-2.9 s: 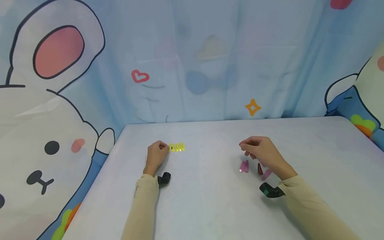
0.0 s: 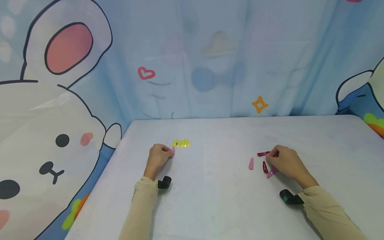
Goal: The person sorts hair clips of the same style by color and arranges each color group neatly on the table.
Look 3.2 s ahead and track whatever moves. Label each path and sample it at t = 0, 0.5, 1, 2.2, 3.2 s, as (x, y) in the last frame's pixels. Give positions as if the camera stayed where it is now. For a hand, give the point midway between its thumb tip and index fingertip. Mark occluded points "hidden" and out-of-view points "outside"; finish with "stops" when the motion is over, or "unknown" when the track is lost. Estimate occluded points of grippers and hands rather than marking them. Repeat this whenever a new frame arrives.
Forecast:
pink hair clip: (267, 158) (270, 154) (262, 159) (182, 154) (177, 153)
right hand: (277, 157) (279, 154) (270, 151) (194, 150) (190, 151)

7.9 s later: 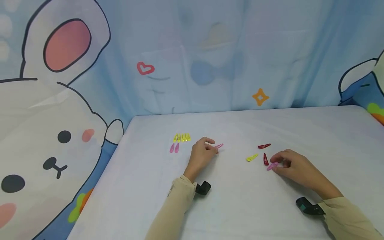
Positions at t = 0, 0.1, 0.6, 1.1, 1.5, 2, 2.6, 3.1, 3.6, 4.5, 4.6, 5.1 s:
pink hair clip: (218, 146) (214, 146) (197, 149) (186, 148) (185, 149) (186, 148) (181, 148) stops
pink hair clip: (272, 166) (272, 166) (272, 166) (272, 166) (272, 166) (272, 166) (272, 166) (272, 167) (271, 169) (255, 165) (253, 164) (213, 150)
left hand: (227, 147) (221, 146) (207, 149) (195, 147) (182, 143) (195, 146) (183, 143) (184, 145) stops

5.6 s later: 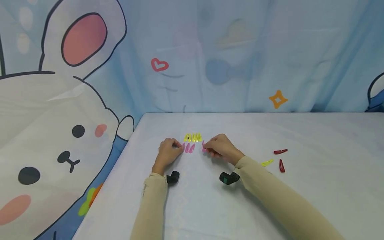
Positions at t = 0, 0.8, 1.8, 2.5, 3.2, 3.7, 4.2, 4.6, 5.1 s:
pink hair clip: (203, 147) (194, 149) stops
yellow hair clip: (268, 163) (268, 163) (268, 163) (268, 163) (268, 163) (268, 163) (268, 163) (265, 161) (249, 152)
right hand: (215, 147) (204, 149) (208, 149) (244, 146) (286, 156) (290, 159) (280, 162) (275, 160) (266, 150)

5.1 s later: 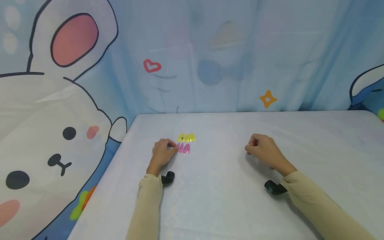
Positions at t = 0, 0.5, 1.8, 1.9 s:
yellow hair clip: (241, 151) (227, 143) (198, 136) (198, 137)
right hand: (257, 148) (232, 139) (209, 133) (209, 134)

